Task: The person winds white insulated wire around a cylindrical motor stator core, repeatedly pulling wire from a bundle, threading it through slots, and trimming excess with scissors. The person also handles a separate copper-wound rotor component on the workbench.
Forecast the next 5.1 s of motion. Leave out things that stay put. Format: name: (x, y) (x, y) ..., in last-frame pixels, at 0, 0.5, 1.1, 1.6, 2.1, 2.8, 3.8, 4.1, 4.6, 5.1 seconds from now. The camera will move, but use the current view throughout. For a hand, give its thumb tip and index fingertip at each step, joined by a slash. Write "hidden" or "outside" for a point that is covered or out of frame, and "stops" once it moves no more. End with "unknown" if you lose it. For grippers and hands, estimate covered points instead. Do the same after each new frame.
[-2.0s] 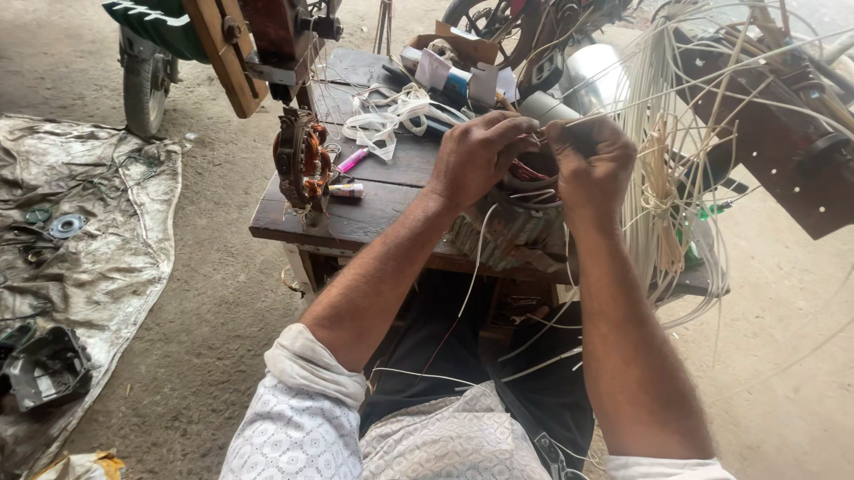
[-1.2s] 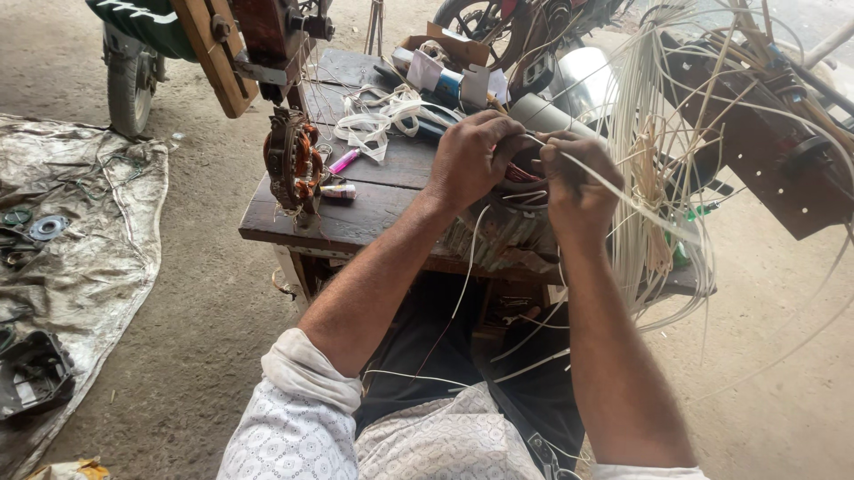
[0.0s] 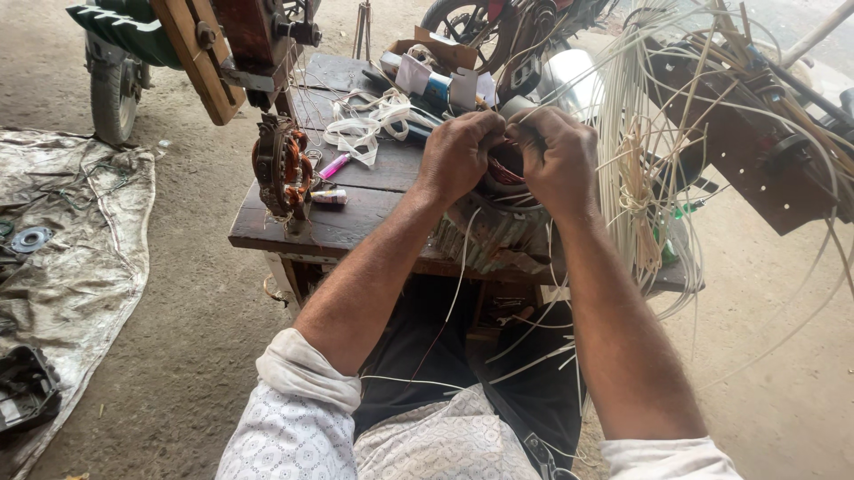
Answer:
white-sleeved copper lead wire: (514, 123) (509, 122) (507, 115) (496, 113) (418, 87) (416, 59) (441, 99) (429, 95) (457, 100) (438, 94)
left hand: (502, 131)/(503, 124) (500, 129)/(505, 122) (488, 131)/(502, 121) (495, 118)/(500, 80) (401, 78)/(407, 62) (453, 79)/(460, 83) (466, 114)/(471, 112) (466, 99)/(468, 103) (473, 104)/(475, 108) (483, 112)/(478, 105)
right hand: (518, 123)/(516, 119) (513, 126)/(512, 116) (510, 118)/(510, 114) (500, 123)/(502, 116) (484, 145)/(482, 126) (479, 126)/(474, 118) (487, 123)/(482, 117) (490, 122)/(485, 115) (498, 130)/(490, 120) (494, 133)/(486, 119)

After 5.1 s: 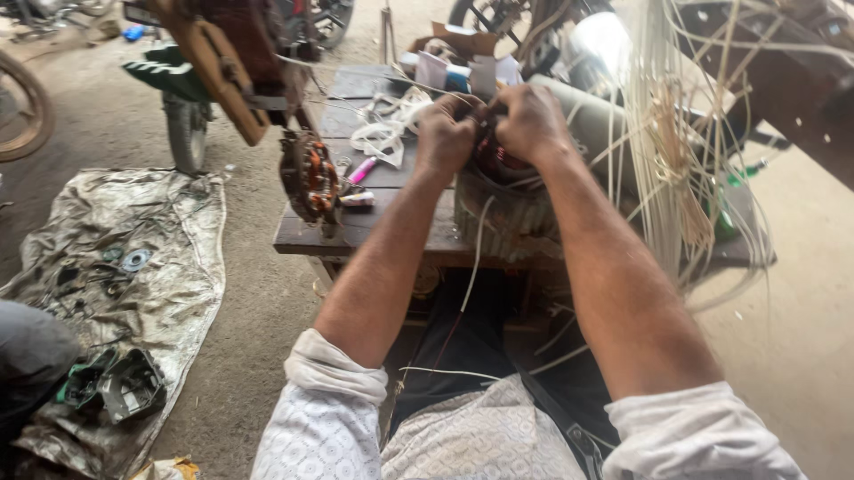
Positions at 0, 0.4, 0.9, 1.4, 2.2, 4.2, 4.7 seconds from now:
white-sleeved copper lead wire: (440, 92) (394, 83) (472, 126) (525, 180) (526, 185) (560, 271) (516, 179)
left hand: (487, 102)/(482, 96) (333, 80)/(333, 55) (450, 144)/(447, 128) (547, 223)/(571, 219) (603, 269)/(607, 265) unknown
right hand: (503, 122)/(493, 109) (492, 121)/(490, 114) (535, 169)/(552, 139) (619, 287)/(639, 272) (633, 412)/(638, 403) (579, 301)/(584, 280) (580, 273)/(594, 250)

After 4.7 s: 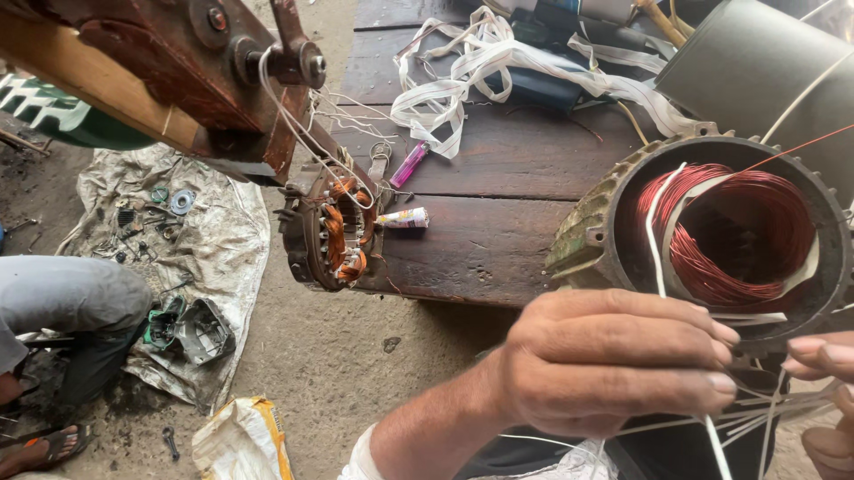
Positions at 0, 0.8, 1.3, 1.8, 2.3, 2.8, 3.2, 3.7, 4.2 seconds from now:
white-sleeved copper lead wire: (659, 273) (631, 399) (632, 399) (637, 374) (638, 356) (556, 335) (561, 344) stops
left hand: (698, 392)/(726, 388) (640, 408)/(652, 408) (605, 409)/(656, 437) (591, 284)/(598, 246) (645, 268)/(658, 231) (614, 391)/(572, 297) (454, 410)/(466, 357) (591, 419)/(591, 400) (745, 462)/(736, 435)
right hand: (735, 371)/(771, 343) outside outside outside outside outside outside outside outside

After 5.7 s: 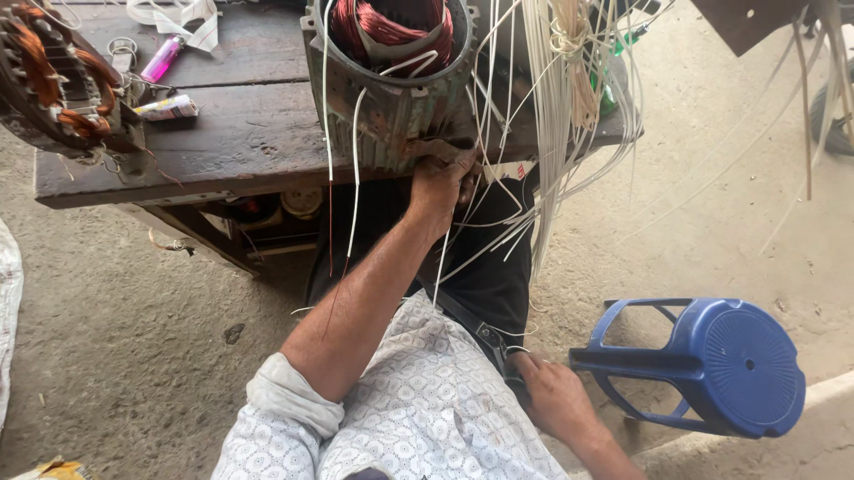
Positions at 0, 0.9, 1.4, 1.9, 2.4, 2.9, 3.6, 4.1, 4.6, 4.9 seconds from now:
white-sleeved copper lead wire: (328, 127) (328, 127) (328, 127) (328, 127) (328, 127) (366, 128) (383, 129) (375, 129) stops
metal scissors: (495, 344) (548, 223) (517, 294) (491, 390) stops
cut piece of white sleeving: (442, 260) (433, 257) (411, 266) (346, 233) (434, 275) (581, 352) (544, 369) (537, 362) (536, 361) (529, 357)
left hand: (472, 154)/(476, 165) (476, 157)/(477, 173) (436, 182)/(441, 181) (309, 187)/(314, 190) (303, 212)/(311, 196) (375, 194)/(401, 185) (418, 186)/(440, 195) (411, 187)/(433, 194) stops
right hand: (520, 385)/(517, 363) (559, 258)/(568, 261) (537, 340)/(536, 338) (515, 381)/(512, 355) (456, 298)/(459, 291) (550, 335)/(556, 315) (524, 369)/(535, 348) (516, 362)/(529, 342) (510, 361)/(524, 339) (503, 351)/(513, 331)

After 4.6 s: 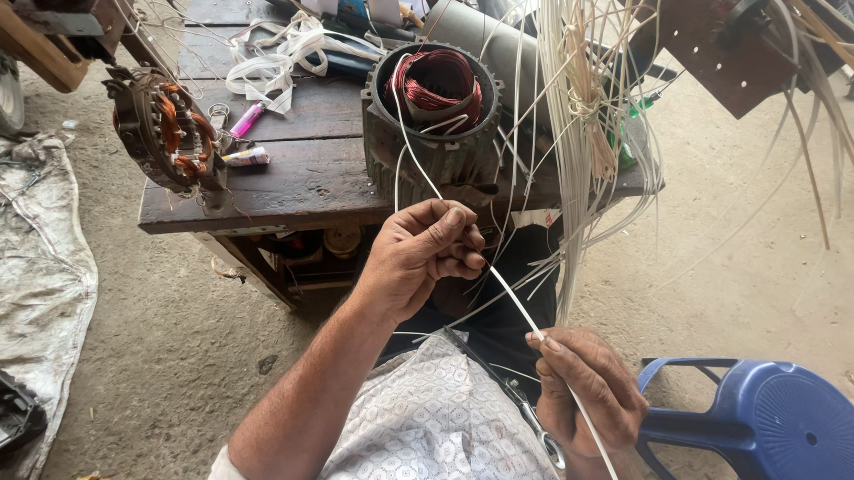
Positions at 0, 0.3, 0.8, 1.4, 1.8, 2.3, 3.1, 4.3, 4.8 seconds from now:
white-sleeved copper lead wire: (420, 165) (421, 165) (446, 150) (409, 108) (402, 104) (401, 106) (380, 59) (404, 44) (404, 30)
cut piece of white sleeving: (558, 363) (552, 360) (568, 295) (622, 222) (616, 167) (611, 199) outside outside (370, 12)
left hand: (451, 213)/(467, 220) (453, 215)/(469, 222) (452, 228)/(453, 212) (447, 149)/(461, 130) (444, 153)/(452, 136) (442, 162)/(453, 145) (374, 107)/(364, 1) outside/(357, 1) (414, 30)/(422, 28)
right hand: (535, 363)/(547, 341) (528, 354)/(537, 336) (537, 271)/(544, 259) (553, 191)/(557, 173) (535, 158)/(536, 149) (503, 168)/(501, 153) (370, 26)/(382, 25) (449, 49)/(414, 10) (437, 34)/outside

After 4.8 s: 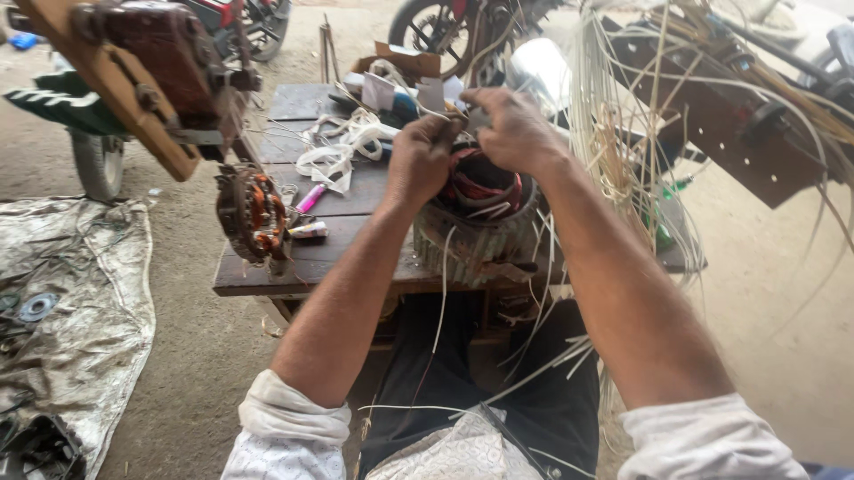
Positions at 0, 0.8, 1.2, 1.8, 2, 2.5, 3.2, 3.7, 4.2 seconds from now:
white-sleeved copper lead wire: (451, 120) (427, 102) (428, 121) (404, 222) (428, 209) (452, 253) (437, 247) (444, 242) (442, 240)
cut piece of white sleeving: (424, 109) (422, 79) (422, 103) (411, 204) (427, 204) (446, 230) (432, 224) (439, 219) (436, 218)
left hand: (460, 123)/(467, 120) (439, 108)/(444, 98) (445, 129)/(450, 121) (426, 183)/(432, 164) (427, 198)/(434, 181) (445, 228)/(447, 189) (450, 270)/(440, 254) (456, 294)/(467, 280) (452, 300)/(469, 299)
right hand: (480, 126)/(459, 92) (402, 49)/(400, 38) (391, 67)/(393, 50) (466, 153)/(454, 135) (483, 185)/(474, 170) (470, 283)/(457, 272) (454, 302)/(454, 284) (454, 261)/(458, 246) (435, 264)/(447, 255)

